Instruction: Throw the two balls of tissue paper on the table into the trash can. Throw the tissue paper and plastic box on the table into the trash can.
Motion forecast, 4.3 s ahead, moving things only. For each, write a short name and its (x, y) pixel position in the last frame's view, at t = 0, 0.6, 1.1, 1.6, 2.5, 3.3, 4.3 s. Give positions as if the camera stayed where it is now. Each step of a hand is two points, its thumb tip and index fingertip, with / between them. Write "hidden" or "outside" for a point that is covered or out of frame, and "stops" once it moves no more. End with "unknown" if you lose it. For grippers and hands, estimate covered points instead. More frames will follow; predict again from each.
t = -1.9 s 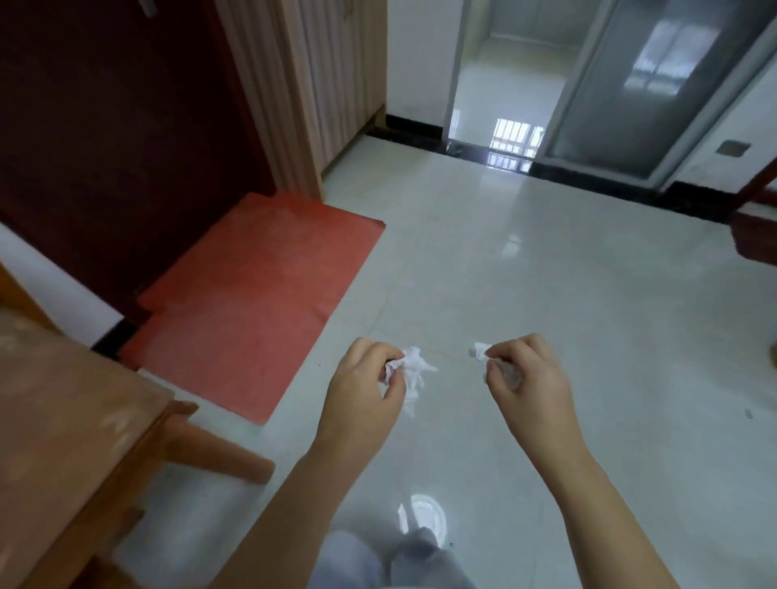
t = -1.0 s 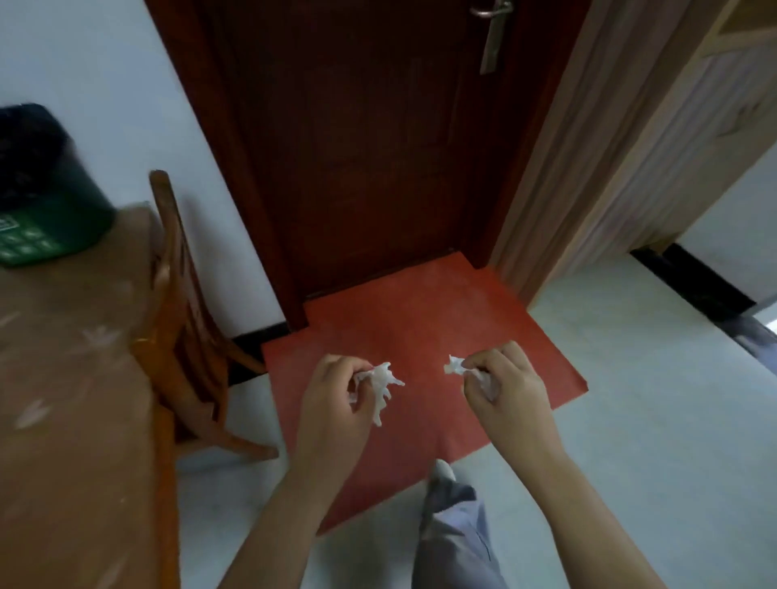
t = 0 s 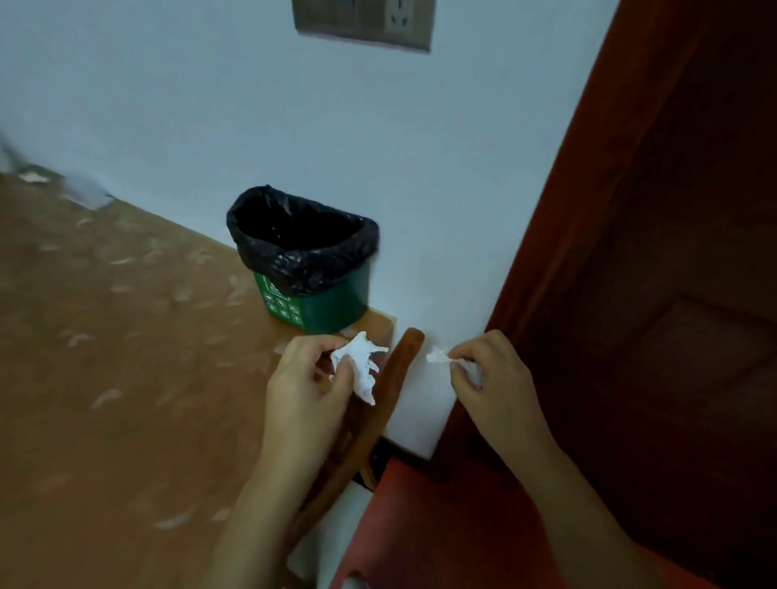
crumpled white tissue: (361, 361) (264, 260) (258, 214) (306, 231) hidden hidden hidden
crumpled white tissue: (459, 364) (342, 211) (329, 233) hidden hidden hidden hidden
left hand: (346, 358)/(354, 347) (252, 263)/(256, 248) (243, 212)/(241, 204) (301, 224)/(292, 213) outside unknown
right hand: (456, 366)/(451, 359) (344, 213)/(335, 209) (338, 213)/(332, 204) (371, 221)/(364, 215) (161, 461)/(127, 455) unknown

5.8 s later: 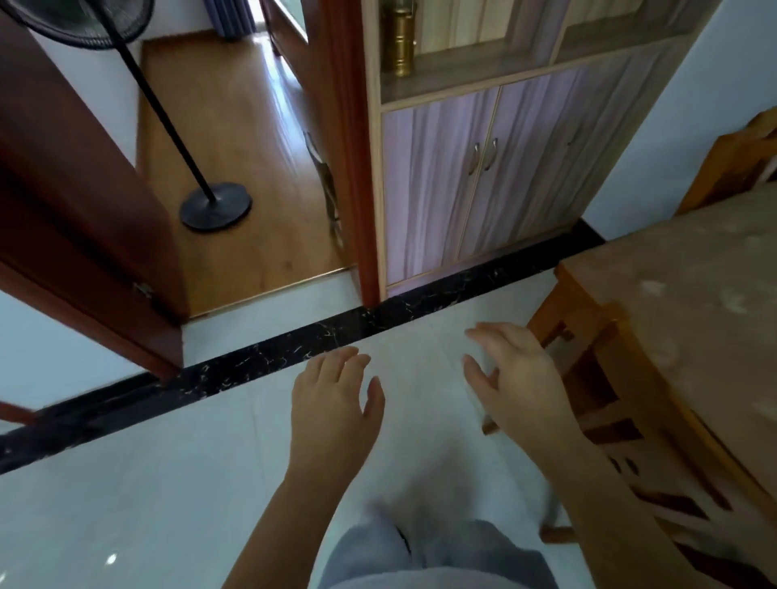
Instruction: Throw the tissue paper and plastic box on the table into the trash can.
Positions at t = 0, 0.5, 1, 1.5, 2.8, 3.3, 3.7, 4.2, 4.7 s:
left hand: (372, 380)/(364, 364) (439, 193)/(433, 195) (542, 122)/(540, 126) (628, 77)/(627, 85) outside outside outside outside outside
right hand: (468, 357)/(471, 336) (508, 188)/(507, 194) (596, 157)/(606, 149) (664, 111)/(681, 103) outside outside outside outside outside

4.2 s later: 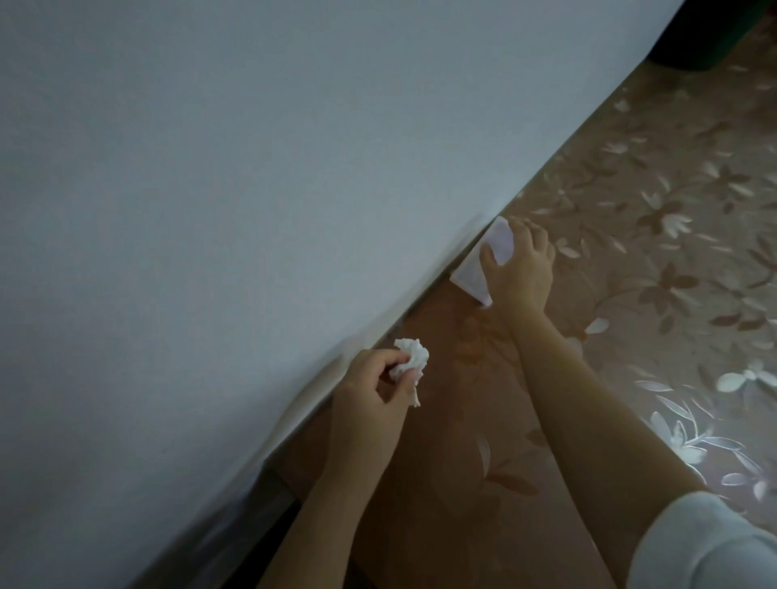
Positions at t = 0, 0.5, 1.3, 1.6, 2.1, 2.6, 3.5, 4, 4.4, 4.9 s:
small crumpled white tissue: (410, 361) (406, 360) (513, 475) outside outside hidden hidden hidden outside outside
translucent plastic box: (486, 262) (476, 277) (575, 479) outside outside hidden hidden hidden outside outside
left hand: (418, 368)/(412, 352) (415, 367)/(411, 353) (529, 511)/(532, 494) outside outside unknown
right hand: (486, 244)/(512, 218) (478, 253)/(502, 238) (603, 502)/(641, 464) outside unknown

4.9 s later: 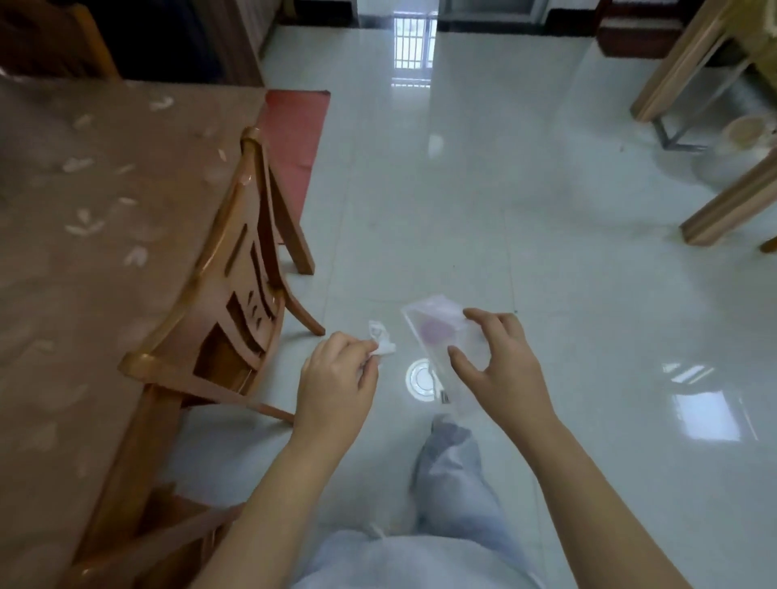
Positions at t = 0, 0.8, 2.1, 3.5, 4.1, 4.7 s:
small crumpled white tissue: (380, 341) (352, 72) outside outside outside outside
translucent plastic box: (446, 346) (397, 78) outside outside outside outside
left hand: (371, 359)/(373, 347) (347, 80)/(349, 78) outside outside outside outside
right hand: (453, 348)/(463, 309) (400, 68)/(398, 46) outside outside outside outside

